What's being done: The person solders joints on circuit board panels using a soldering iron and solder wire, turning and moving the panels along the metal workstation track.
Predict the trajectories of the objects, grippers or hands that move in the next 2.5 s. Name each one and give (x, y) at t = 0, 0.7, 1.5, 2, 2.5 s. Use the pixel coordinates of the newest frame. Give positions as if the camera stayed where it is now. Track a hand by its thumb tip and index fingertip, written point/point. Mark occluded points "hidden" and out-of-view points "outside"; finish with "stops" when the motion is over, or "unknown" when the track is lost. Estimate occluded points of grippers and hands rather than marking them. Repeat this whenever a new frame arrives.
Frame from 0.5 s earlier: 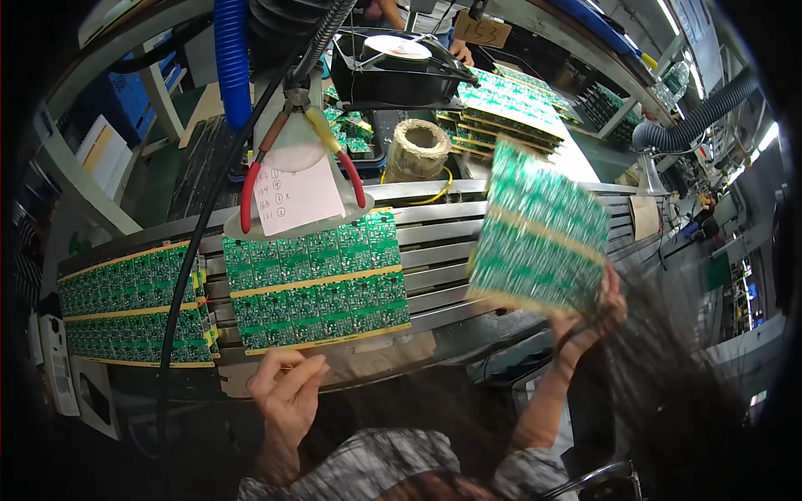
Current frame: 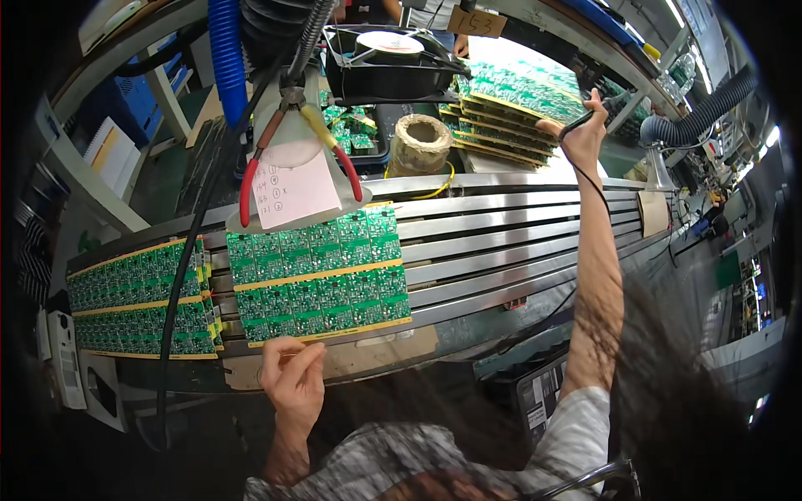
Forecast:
green circuit board panel: (524, 88) (521, 105) (521, 105) (521, 105) hidden
soldering iron: (594, 113) (448, 190) (487, 331) (482, 313) (488, 293)
solder wire: hidden (354, 325) (384, 337) (446, 396) (386, 412)
left hand: (323, 351)/(319, 343) (343, 337)/(342, 328) (371, 348)/(367, 347) (412, 398)/(413, 395) (460, 455)/(465, 444)
right hand: (540, 119)/(587, 103) (434, 199)/(434, 185) (489, 343)/(492, 325) (489, 327)/(488, 308) (489, 303)/(492, 286)

